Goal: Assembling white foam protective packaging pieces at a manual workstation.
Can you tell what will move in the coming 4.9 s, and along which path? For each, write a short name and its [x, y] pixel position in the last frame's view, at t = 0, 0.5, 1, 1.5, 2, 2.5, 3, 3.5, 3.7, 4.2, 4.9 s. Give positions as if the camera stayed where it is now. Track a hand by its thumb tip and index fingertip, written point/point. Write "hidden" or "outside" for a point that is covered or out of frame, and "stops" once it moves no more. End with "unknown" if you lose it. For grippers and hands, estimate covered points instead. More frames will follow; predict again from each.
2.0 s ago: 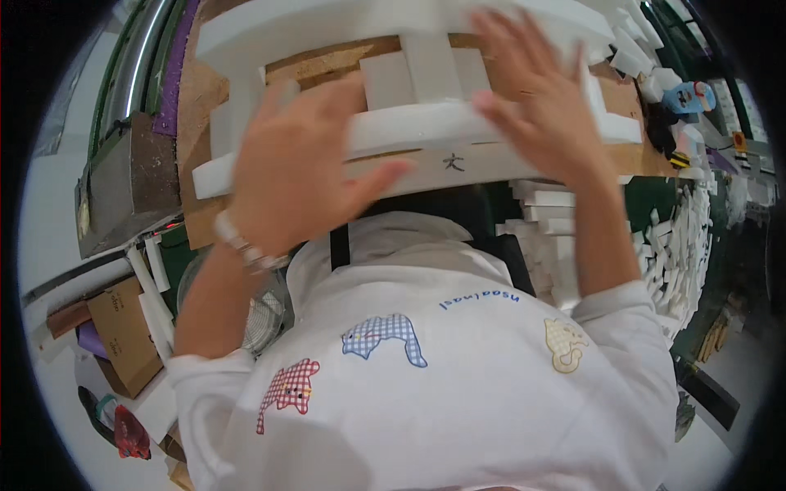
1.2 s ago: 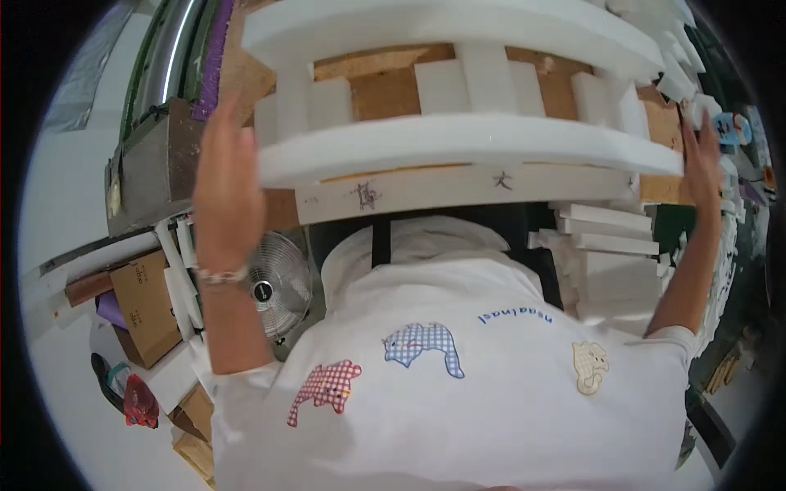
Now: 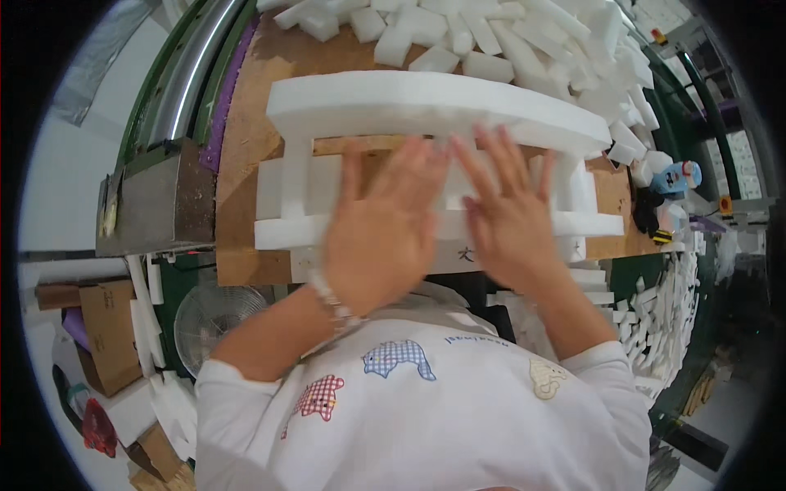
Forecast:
wide white foam slab: hidden hidden hidden [279, 12] [349, 15] outside [139, 105] [137, 104] [154, 100] [144, 115] [270, 42]
left hand: [403, 214]/[422, 154] [208, 245]/[199, 205] [254, 241]/[243, 218] [264, 239]/[262, 217] [265, 239]/[263, 222] [271, 237]/[266, 223] [269, 232]/[264, 218] [267, 233]/[265, 219] [270, 232]/[265, 221] [262, 233]/[263, 218] [315, 284]/[317, 266]
right hand: [486, 204]/[478, 144] [527, 65]/[497, 24] [333, 18]/outside [256, 10]/[263, 10] [377, 11]/outside outside [128, 83]/[110, 83] [127, 90]/[122, 69] [157, 85]/[149, 68] [134, 101]/[113, 96] [248, 26]/[226, 26]

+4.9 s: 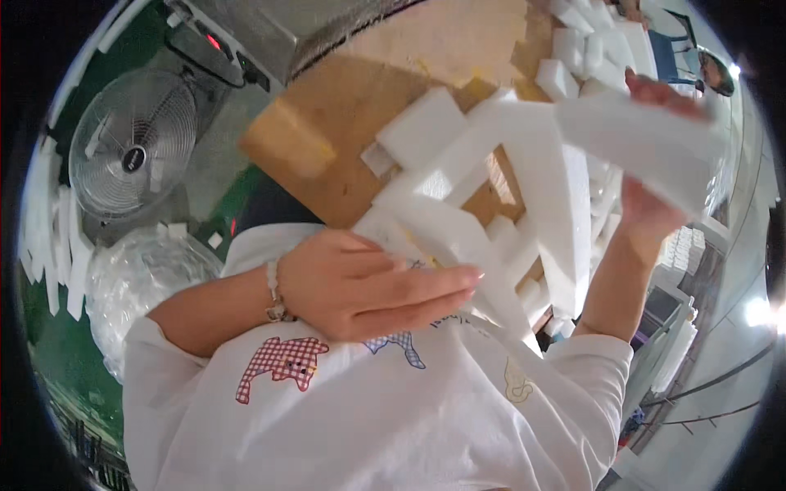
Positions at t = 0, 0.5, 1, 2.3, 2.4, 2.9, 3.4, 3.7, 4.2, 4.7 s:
wide white foam slab: [641, 145] [508, 181] [479, 187] [480, 198] [477, 194] [454, 190] [431, 165] [413, 183] [499, 160] [489, 157]
small white foam block: [569, 47] [569, 47] [569, 47] [569, 47] hidden hidden hidden hidden [580, 59] outside
left hand: [408, 290]/[446, 293] [435, 300]/[464, 306] [441, 297]/[467, 305] [419, 311]/[445, 314] [413, 305]/[437, 284] [423, 224]/[434, 136] [398, 178]/[417, 106] [404, 180]/[433, 113] [426, 204]/[449, 185] [445, 222]/[462, 208]
right hand: [667, 137]/[667, 96] [522, 221]/[513, 188] [499, 220]/[489, 189] [502, 214]/[501, 188] [511, 202]/[502, 178] [481, 169]/[478, 151] [462, 173]/[454, 134] [439, 180]/[428, 151] [568, 82]/[572, 42] unknown

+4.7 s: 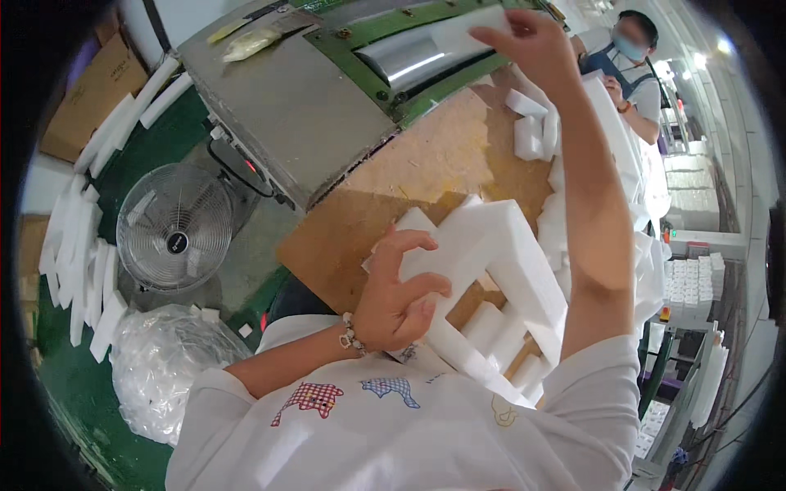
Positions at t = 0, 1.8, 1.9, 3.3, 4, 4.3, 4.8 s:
large white foam frame: [491, 307] [503, 339] [502, 339] [495, 344] [505, 342] [499, 338] [490, 334]
wide white foam slab: [457, 252] [439, 251] [439, 251] [390, 244] [406, 222] [409, 214] [399, 212]
small white foam block: [473, 32] [551, 391] [550, 391] [549, 399] [557, 380] [548, 374] [556, 379]
left hand: [428, 306]/[440, 294] [407, 327]/[428, 306] [409, 329]/[430, 307] [354, 307]/[390, 266] [378, 280]/[398, 249] [378, 264]/[398, 237] [365, 255]/[393, 238]
right hand: [490, 46]/[501, 16] [566, 386]/[568, 389] [564, 386]/[568, 390] [553, 387]/[558, 386] [597, 359]/[615, 346] [582, 343]/[597, 328] [583, 340]/[607, 329]

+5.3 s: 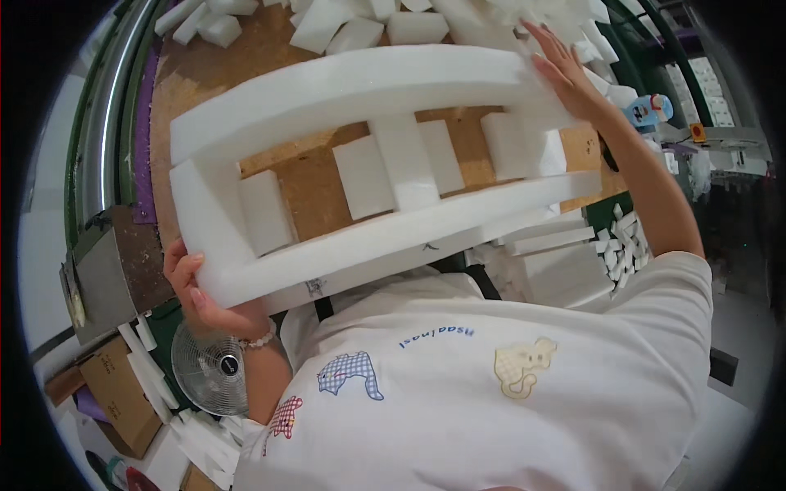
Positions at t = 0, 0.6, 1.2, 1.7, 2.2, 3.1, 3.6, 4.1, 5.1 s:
large white foam frame: [403, 160] [408, 155] [331, 192] [314, 188] [384, 145] [384, 139] [406, 106] [704, 123] [662, 41]
wide white foam slab: [209, 221] [215, 203] [260, 228] [241, 193] [216, 207] [198, 217] [153, 146] hidden hidden
small white foam block: [543, 110] [551, 112] hidden hidden [564, 92] [529, 97] [549, 99] hidden hidden
left hand: [197, 291]/[197, 255] [204, 280]/[197, 247] [188, 290]/[182, 242] [198, 270]/[200, 224] [183, 291]/[186, 267] [204, 257]/[220, 250] [154, 252]/[171, 216] [535, 23]/[548, 13] unknown
right hand: [536, 54]/[537, 21] [543, 64]/[537, 49] [241, 223]/[209, 243] [240, 235]/[236, 234] [552, 6]/outside [560, 126]/[539, 151] [567, 162]/[549, 152] [688, 214]/[686, 199] [474, 176]/[413, 32]

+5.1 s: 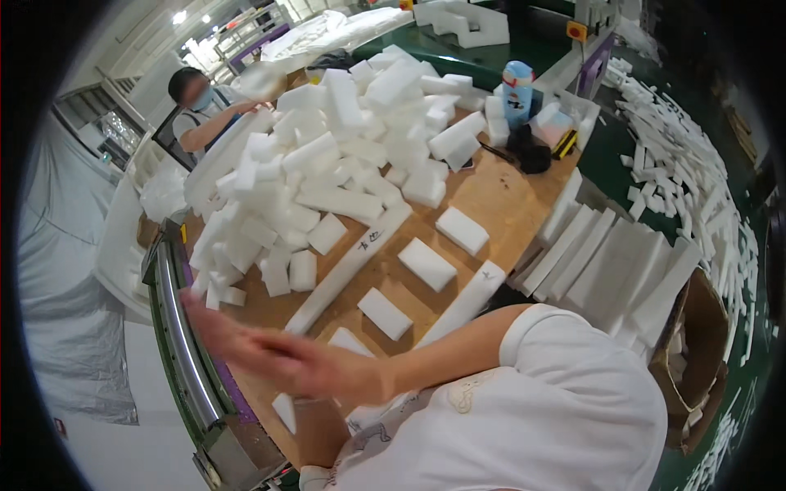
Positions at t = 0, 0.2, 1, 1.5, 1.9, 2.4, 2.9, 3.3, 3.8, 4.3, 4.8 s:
left hand: [274, 338]/[204, 304] [199, 412]/[172, 352] [244, 410]/[224, 384] [368, 421]/[349, 397] [378, 431]/[376, 414] [396, 447]/[389, 430] [395, 439]/[387, 423] [390, 419]/[391, 402] [414, 394]/[412, 392] [415, 378]/[416, 379] [444, 424]/[429, 409]
right hand: [309, 360]/[274, 311] [332, 471]/[263, 420] [339, 409]/[319, 401] [437, 297]/[439, 290] [453, 323]/[444, 316] [467, 341]/[459, 328] [460, 340]/[453, 328] [461, 377]/[457, 374] [527, 352]/[522, 353] [455, 348]/[474, 349] [498, 391]/[507, 369]

